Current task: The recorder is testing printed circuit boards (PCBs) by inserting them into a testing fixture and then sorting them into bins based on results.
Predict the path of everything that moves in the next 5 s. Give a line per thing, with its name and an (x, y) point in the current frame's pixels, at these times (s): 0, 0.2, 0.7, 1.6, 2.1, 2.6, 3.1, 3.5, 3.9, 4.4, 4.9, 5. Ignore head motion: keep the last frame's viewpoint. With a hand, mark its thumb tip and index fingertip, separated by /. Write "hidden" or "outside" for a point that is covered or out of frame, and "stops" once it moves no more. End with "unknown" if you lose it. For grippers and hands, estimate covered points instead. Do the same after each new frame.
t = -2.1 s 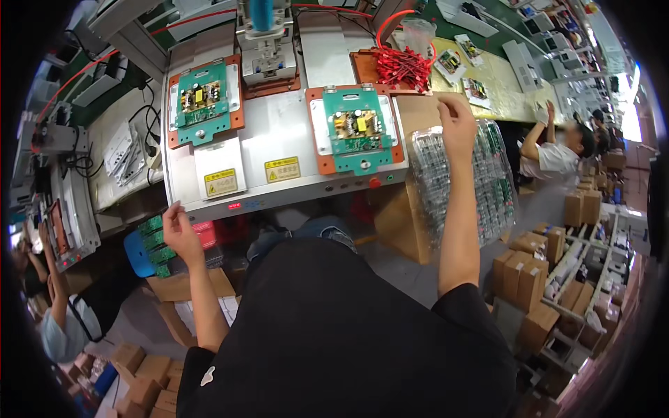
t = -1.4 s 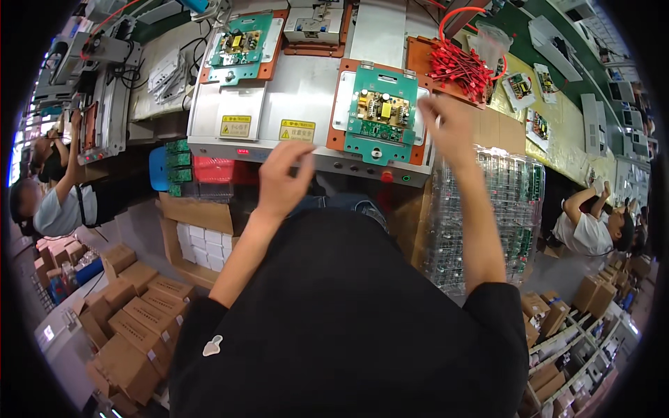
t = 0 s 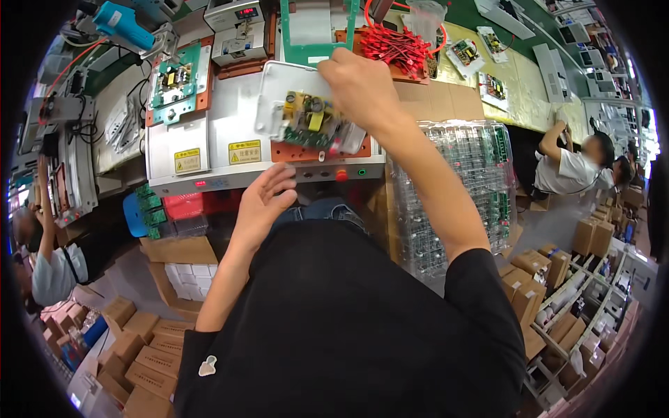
white housing with mounted circuit boards: (309, 111) (295, 168) (292, 167) (263, 109) (279, 150) (294, 136) (501, 104) (511, 53) stops
white plastic housing plate: hidden hidden hidden hidden hidden hidden hidden hidden hidden (145, 115) (188, 137) (255, 135)
red connector wire: hidden hidden (391, 45) (341, 101) (338, 123) (342, 145) (498, 114) (529, 84) hidden hidden hidden hidden
left hand: (289, 189)/(285, 166) (292, 190)/(283, 161) (294, 189)/(278, 164) (299, 145)/(280, 118) (313, 172)/(298, 142) (296, 156)/(287, 129) (299, 163)/(310, 154) (254, 211)/(260, 203) (172, 170)/(176, 163) (159, 126)/(158, 120) (235, 185)/(239, 165) (295, 181)/(306, 165)
right hand: (334, 86)/(330, 80) (320, 120)/(318, 111) (392, 46)/(392, 43) (350, 106)/(351, 92) (349, 127)/(349, 114) (352, 146)/(350, 127) (471, 131)/(467, 122) (506, 95)/(499, 92) (507, 102)/(500, 95) (475, 158)/(464, 139) (452, 191)/(450, 168) (463, 198)/(461, 175)

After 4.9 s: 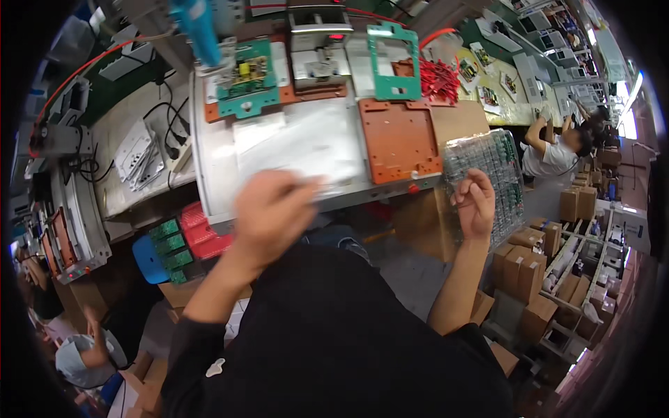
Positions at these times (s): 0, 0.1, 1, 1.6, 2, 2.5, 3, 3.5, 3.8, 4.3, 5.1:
green hinged fixture lid: (395, 63) (395, 63) (395, 63) (395, 63) (395, 63) (395, 63) (369, 43) (397, 125) (385, 119) (366, 103) (366, 105)
white plastic housing plate: (300, 155) (352, 152) (325, 101) (380, 110) stops
small green circuit board: hidden hidden (490, 166) (434, 196) (381, 120) (379, 135) stops
power board with yellow transformer: hidden hidden hidden hidden hidden hidden hidden hidden hidden (167, 270) (169, 251)
left hand: (303, 201)/(318, 181) (358, 192)/(372, 177) (284, 128)/(290, 118) (405, 197)/(420, 176) (349, 123)/(349, 114) (349, 145)/(353, 130) (378, 161)/(371, 153) (367, 172)/(365, 167) (368, 153)/(364, 145) (391, 129)/(391, 124) (181, 247)/(174, 248)
right hand: (474, 187)/(470, 169) (482, 191)/(477, 173) (496, 174)/(496, 168) (423, 186)/(412, 185) (394, 119)/(385, 118) (388, 135)/(383, 124) outside (403, 150)/(395, 144) (394, 157)/(378, 144) (415, 133)/(400, 116) (306, 205)/(298, 212)

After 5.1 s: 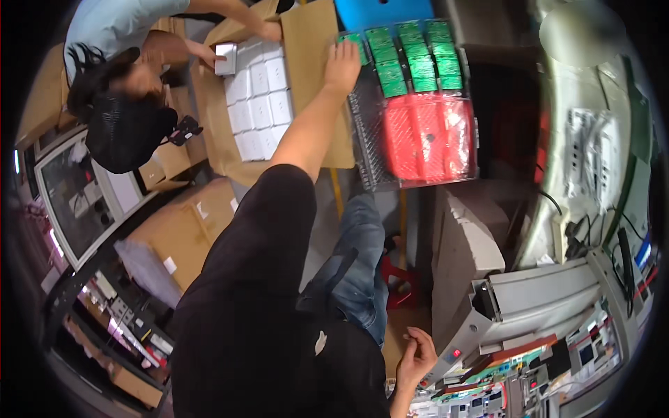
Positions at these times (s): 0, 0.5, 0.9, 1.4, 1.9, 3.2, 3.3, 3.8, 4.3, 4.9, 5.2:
green hinged fixture lid: (469, 384) (470, 407) stops
green hinged fixture lid: (485, 359) (485, 359) (485, 359) (485, 359) (485, 359) (485, 359) (485, 359) (485, 359) (492, 331) (486, 376) (512, 403)
white housing with mounted circuit boards: (488, 362) (488, 362) (488, 362) (488, 362) (488, 362) (488, 362) (488, 362) (488, 362) (488, 362) (488, 362) (479, 340)
power board with yellow transformer: (352, 48) (425, 163) outside (435, 414) (449, 394) (471, 407) stops
left hand: (351, 59)/(350, 46) (389, 140)/(403, 131) (433, 353)/(441, 347) (456, 346)/(455, 338) (451, 332)/(459, 337) (421, 304)/(436, 307) (421, 303)/(436, 307) (421, 314)/(428, 319) (471, 290)/(475, 288) (465, 350)/(471, 354) (540, 372)/(546, 378)
right hand: (413, 339)/(408, 331) (434, 331)/(435, 325) (422, 391)/(442, 391) (429, 368)/(443, 372) (448, 339)/(457, 342) (426, 367)/(432, 368) (424, 368)/(429, 369) (429, 368)/(432, 368) (435, 364)/(438, 364) (425, 373)/(429, 375) (485, 336)/(494, 332)

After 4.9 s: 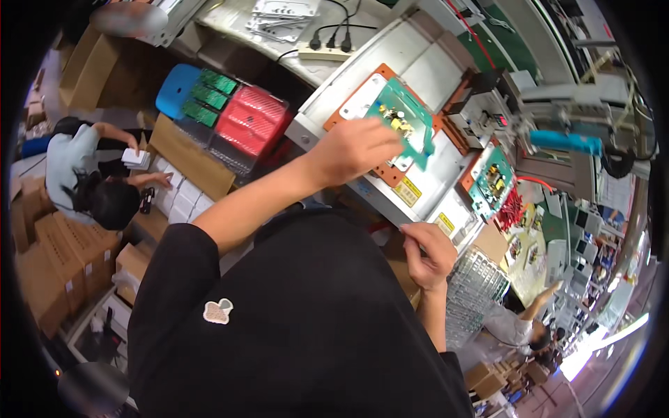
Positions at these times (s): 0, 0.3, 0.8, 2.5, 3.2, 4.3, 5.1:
green hinged fixture lid: (406, 123) (457, 77) (434, 86) stops
white housing with mounted circuit boards: (387, 118) (384, 133) (392, 132) (361, 180) (407, 199) (401, 209) (424, 236)
red connector wire: hidden hidden hidden (493, 174) (445, 203) (440, 212) (420, 251)
left hand: (387, 155)/(396, 149) (449, 51)/(462, 41) (336, 195)/(337, 173) (345, 200)/(344, 166) (383, 217)/(394, 199) (373, 226)/(388, 207) (400, 218)/(400, 206)
right hand: (416, 231)/(411, 224) (419, 141)/(421, 129) (431, 117)/(431, 116) (505, 179)/(504, 176) (444, 213)/(450, 208) (438, 222)/(447, 217) (424, 259)/(416, 242)

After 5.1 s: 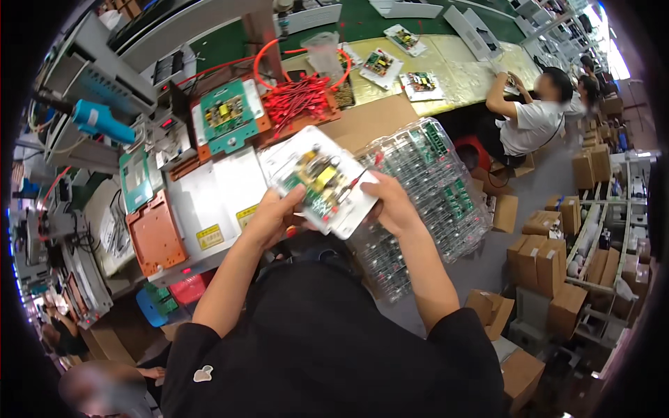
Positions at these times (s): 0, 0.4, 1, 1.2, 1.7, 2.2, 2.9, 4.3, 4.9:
white housing with mounted circuit boards: (319, 182) (455, 70) hidden hidden hidden hidden hidden hidden hidden
white plastic housing plate: (114, 216) (114, 216) (114, 216) (114, 216) (114, 216) (114, 216) (114, 216) (180, 232) (160, 243)
power board with yellow transformer: hidden hidden (158, 321) (158, 321) (182, 305) (147, 324) (145, 315) (318, 265) (293, 345)
red connector wire: (355, 182) (472, 57) hidden hidden hidden hidden hidden hidden hidden
left hand: (297, 192)/(300, 178) (287, 228)/(291, 212) (177, 261)/(174, 255) (183, 283)/(178, 283) (209, 294)/(199, 294) (189, 296)/(194, 287) (190, 241)/(207, 226) (211, 252)/(210, 233) (171, 245)/(169, 231)
right hand: (364, 183)/(348, 178) (466, 81)/(455, 84) (368, 128)/(358, 133) (308, 258)/(305, 262) (287, 316)/(275, 311) (219, 313)/(194, 309) (259, 258)/(239, 240) (357, 282)/(355, 229) (353, 297)/(328, 257)

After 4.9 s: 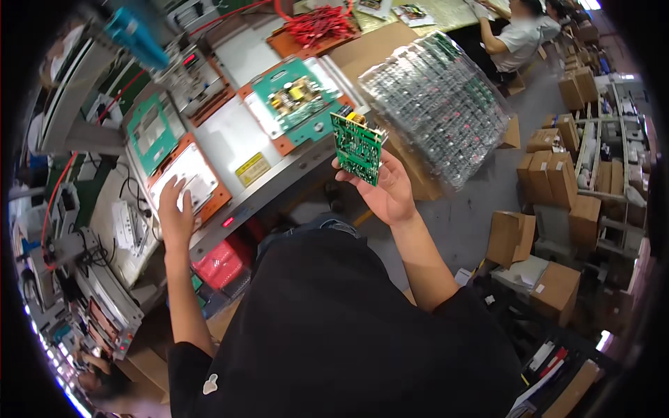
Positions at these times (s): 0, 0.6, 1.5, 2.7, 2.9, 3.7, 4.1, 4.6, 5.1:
green hinged fixture lid: (151, 134) (151, 134) (151, 134) (151, 134) (151, 134) (173, 111) (191, 173) (187, 170) (187, 170)
small green circuit board: hidden (443, 98) (211, 171) (179, 209) stops
power board with yellow transformer: (358, 147) (454, 226) (390, 132) (378, 191) (373, 196) (383, 185) (389, 142) (358, 107) (368, 98)
left hand: (192, 192)/(189, 179) (432, 97)/(433, 95) (250, 154)/(246, 146) (177, 189)/(173, 175) (179, 190)/(174, 176) (155, 119)/(155, 120) (196, 176)/(188, 166) (237, 185)/(222, 188) (227, 175)/(219, 180)
right hand: (385, 169)/(354, 145) (444, 258)/(434, 223) (425, 146)/(385, 120) (408, 211)/(381, 160) (405, 212)/(374, 163) (416, 203)/(390, 154) (422, 161)/(390, 118) (404, 117)/(355, 87) (405, 104)/(357, 69)

